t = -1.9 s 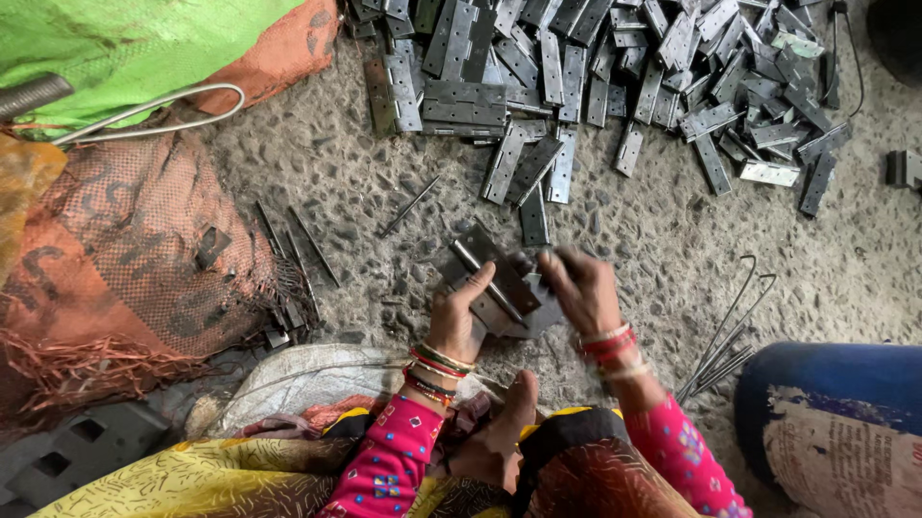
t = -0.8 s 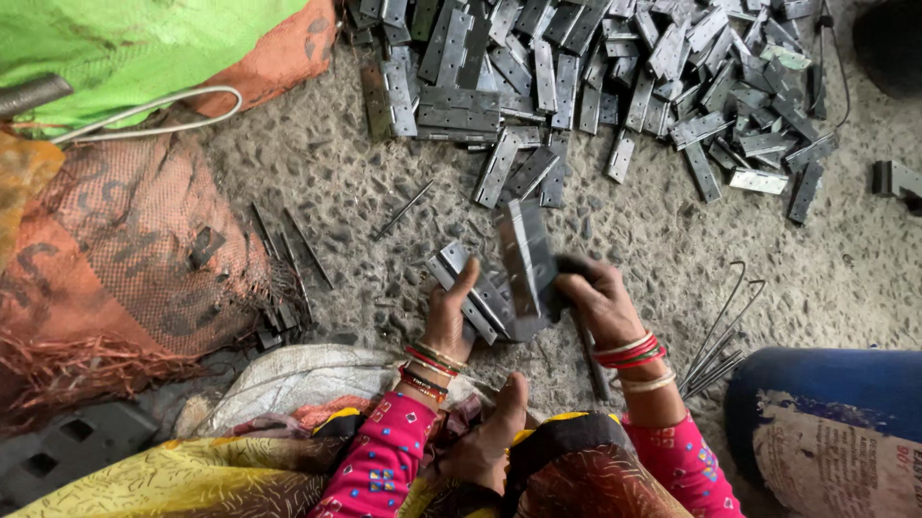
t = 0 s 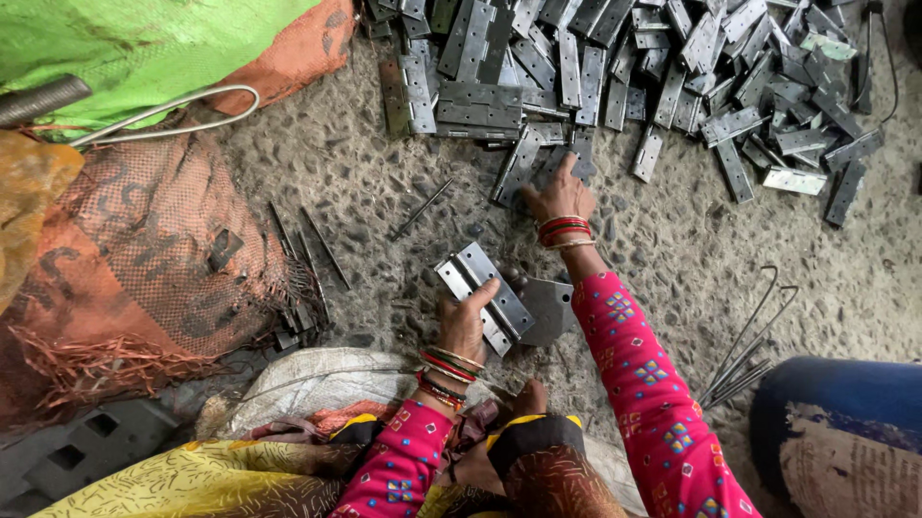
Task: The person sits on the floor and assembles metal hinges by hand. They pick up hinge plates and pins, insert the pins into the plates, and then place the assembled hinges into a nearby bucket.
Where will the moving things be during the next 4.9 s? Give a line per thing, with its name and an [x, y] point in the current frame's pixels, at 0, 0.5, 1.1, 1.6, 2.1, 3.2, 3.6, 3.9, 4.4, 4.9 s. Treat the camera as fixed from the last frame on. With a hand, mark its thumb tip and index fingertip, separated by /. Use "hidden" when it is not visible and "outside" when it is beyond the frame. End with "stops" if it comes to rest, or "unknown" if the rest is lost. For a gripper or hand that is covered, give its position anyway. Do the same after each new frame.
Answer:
stack of metal hinges: [484, 296] [480, 298] [480, 297] [473, 300] [460, 295] [466, 296] [466, 297] [475, 297] [481, 306] [489, 297]
steel hinge: [549, 173] [557, 200] hidden hidden hidden hidden hidden hidden hidden hidden
steel hinge: [514, 170] [514, 170] [521, 165] [527, 181] [546, 291] [577, 311] [557, 293] [514, 308] [534, 317] hidden
thick steel plate with hole: [545, 311] [545, 311] [545, 311] [545, 311] [531, 313] [550, 329] stops
left hand: [494, 281]/[482, 272] [494, 278]/[473, 276] [482, 277]/[488, 269] [481, 275]/[476, 268] [465, 272]/[442, 288] [475, 275]/[471, 276] [485, 282]/[480, 279] [507, 285]/[495, 279] [510, 299]/[495, 285] [498, 278]/[507, 274]
right hand: [527, 189]/[573, 163] [567, 207]/[570, 192] [507, 187]/[536, 172] [529, 182]/[532, 180] [544, 325]/[551, 296] [585, 312]/[577, 309] [553, 315]/[568, 308] [525, 328]/[537, 307] [568, 307]/[553, 308] [524, 335]/[529, 310]

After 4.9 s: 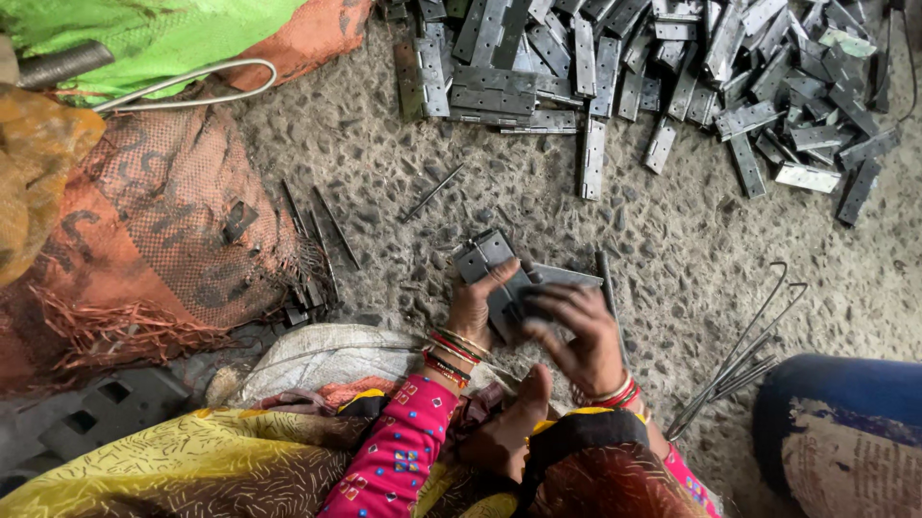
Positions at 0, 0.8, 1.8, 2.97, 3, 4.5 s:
stack of metal hinges: [497, 283] [488, 284] [491, 295] [570, 285] stops
steel hinge: [592, 160] [587, 179] [546, 303] hidden hidden hidden
thick metal rod: [609, 299] [609, 299] [609, 299] [601, 300] [601, 301] [623, 284]
left hand: [505, 263]/[514, 261] [498, 264]/[494, 257] [513, 280]/[500, 263] [580, 297]/[569, 264] [579, 297]/[569, 263] [577, 301]/[570, 272]
right hand: [531, 317]/[537, 293] [591, 184]/[599, 181] [573, 306]/[565, 298] [603, 356]/[624, 359] [603, 356]/[625, 359] [651, 365]/[641, 359]

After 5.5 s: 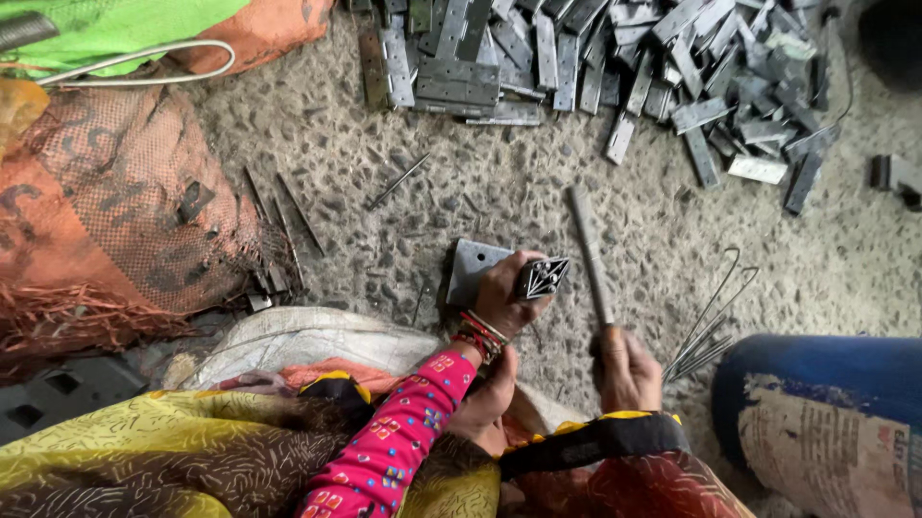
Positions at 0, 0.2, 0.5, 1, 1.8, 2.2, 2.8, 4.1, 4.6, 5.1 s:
stack of metal hinges: [542, 278] [536, 277] [539, 279] [540, 275] [540, 284] [542, 283] [544, 286] [564, 308] [849, 471] outside
thick metal rod: [591, 266] [695, 282] [578, 264] [551, 284] [616, 276] [611, 303] [584, 269] hidden [609, 376] [609, 376]
left hand: [550, 285]/[539, 257] [548, 284]/[538, 258] [550, 286]/[540, 259] [548, 284]/[535, 259] [552, 290]/[543, 263] [551, 294]/[544, 263] [554, 295]/[546, 265] [572, 286]/[577, 282] [563, 335]/[570, 317] [504, 312]/[508, 296]
right hand: [612, 334]/[594, 332] [645, 347]/[630, 338] [598, 332]/[579, 345] [577, 345]/[569, 350] [616, 341]/[601, 356] [605, 357]/[593, 359] [599, 333]/[586, 343] [573, 346]/[560, 326] [864, 517]/[820, 476] outside

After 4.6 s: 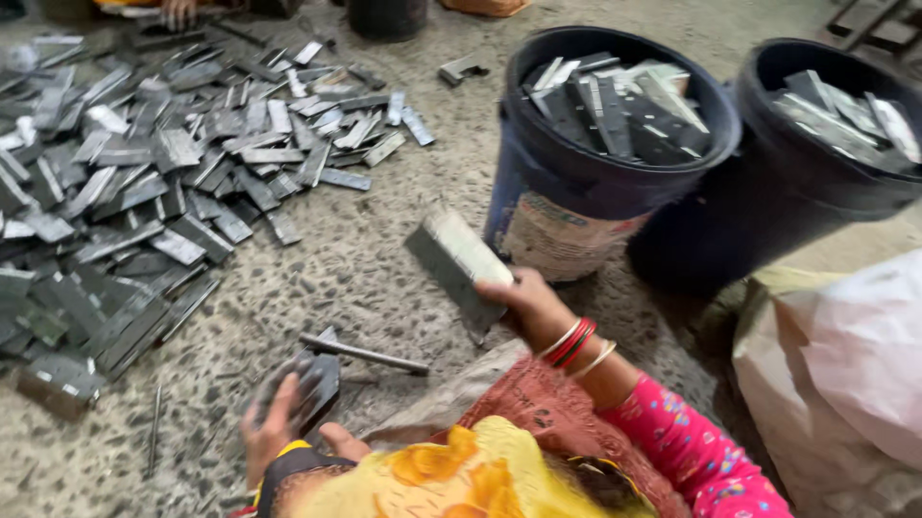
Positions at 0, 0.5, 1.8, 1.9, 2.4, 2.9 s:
stack of metal hinges: [460, 266] [717, 131] hidden hidden hidden hidden
left hand: [288, 387]/[293, 368] [264, 413]/[266, 399] outside outside outside unknown
right hand: [482, 281]/[470, 281] [760, 88]/[723, 104] outside outside outside/[193, 486] [246, 443]/[232, 413]

